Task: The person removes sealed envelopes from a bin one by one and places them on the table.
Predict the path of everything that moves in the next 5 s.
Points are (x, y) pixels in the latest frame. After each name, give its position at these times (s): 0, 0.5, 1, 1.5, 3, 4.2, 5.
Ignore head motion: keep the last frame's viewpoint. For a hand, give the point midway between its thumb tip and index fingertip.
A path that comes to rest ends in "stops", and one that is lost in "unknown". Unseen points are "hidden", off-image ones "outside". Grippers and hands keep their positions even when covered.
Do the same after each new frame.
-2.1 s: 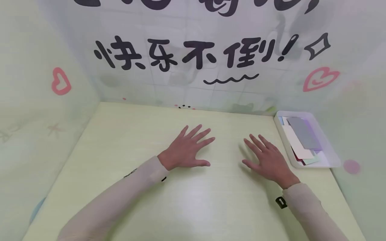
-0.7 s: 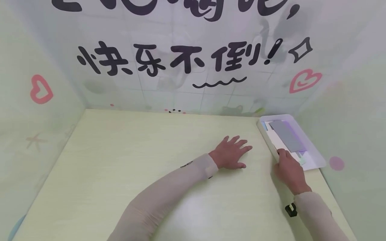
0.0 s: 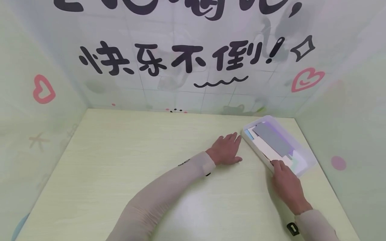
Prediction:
white plastic tray: (279, 145) (264, 147) (252, 147) (238, 146) (195, 157) (193, 167) (192, 170)
gray envelope: (273, 139) (256, 139) (242, 140) (228, 138) (185, 152) (183, 161) (182, 164)
purple envelope: (278, 133) (261, 133) (244, 132) (228, 130) (184, 141) (182, 149) (181, 151)
cream envelope: (276, 156) (260, 156) (249, 156) (238, 155) (197, 167) (195, 177) (194, 180)
left hand: (235, 147) (226, 145) (215, 142) (201, 145) (157, 169) (154, 182) (152, 185)
right hand: (268, 169) (262, 174) (257, 174) (248, 171) (212, 180) (210, 190) (208, 194)

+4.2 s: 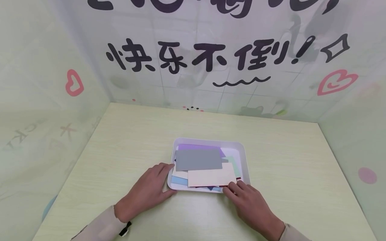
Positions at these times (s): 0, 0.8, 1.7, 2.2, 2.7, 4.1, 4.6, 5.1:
gray envelope: (199, 159) (198, 162) (198, 163) (198, 163) (196, 164) (202, 161) (216, 143) (241, 131)
purple envelope: (199, 147) (198, 150) (200, 161) stops
left hand: (169, 178) (168, 181) (171, 175) (168, 158) (167, 156) stops
right hand: (225, 191) (223, 195) (221, 194) (212, 169) (200, 167) (203, 166) (217, 152) (236, 138)

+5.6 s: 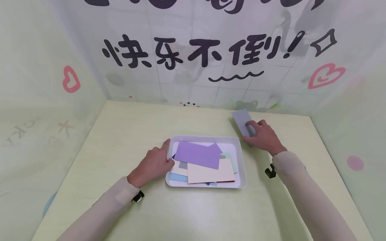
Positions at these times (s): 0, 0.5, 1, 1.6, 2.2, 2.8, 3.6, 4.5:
right hand: (240, 131) (239, 132) (239, 132) (240, 132) (231, 132) (204, 148) (195, 160) (195, 160)

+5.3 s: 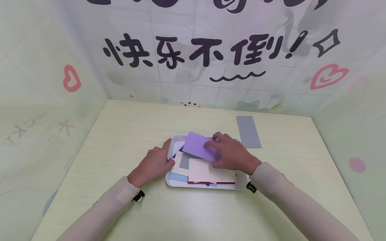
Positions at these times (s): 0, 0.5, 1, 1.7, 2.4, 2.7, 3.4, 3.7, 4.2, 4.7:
purple envelope: (203, 147) (212, 139) (221, 134) (233, 127) (251, 125) (258, 126) (267, 125) (268, 124) (268, 125) (270, 130)
right hand: (204, 154) (211, 146) (221, 141) (231, 135) (248, 132) (254, 132) (259, 132) (261, 133) (260, 133) (257, 133)

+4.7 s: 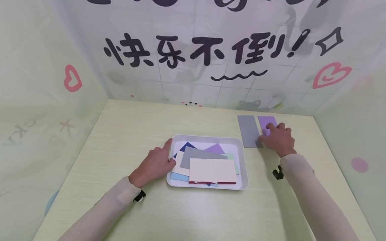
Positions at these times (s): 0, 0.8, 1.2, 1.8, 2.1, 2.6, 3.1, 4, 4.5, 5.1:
cream envelope: (213, 170) (213, 170) (213, 170) (213, 170) (213, 170) (207, 171) (207, 171) (208, 167) (211, 160) (218, 149)
right hand: (258, 132) (233, 133) (218, 140) (201, 166) (199, 172) (200, 174) (199, 175) (202, 171) (205, 164) (213, 154)

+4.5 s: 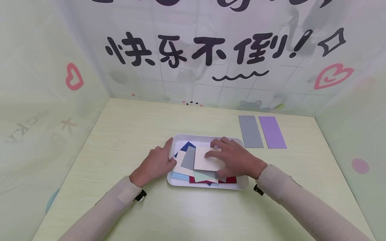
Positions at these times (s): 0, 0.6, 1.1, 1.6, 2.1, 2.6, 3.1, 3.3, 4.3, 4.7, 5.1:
cream envelope: (212, 160) (219, 149) (230, 141) (240, 135) (252, 131) (268, 129) (282, 127) (286, 127) (292, 131) (291, 131) (290, 134)
right hand: (206, 164) (214, 154) (225, 146) (235, 140) (247, 136) (261, 133) (273, 130) (277, 130) (283, 133) (282, 132) (271, 129)

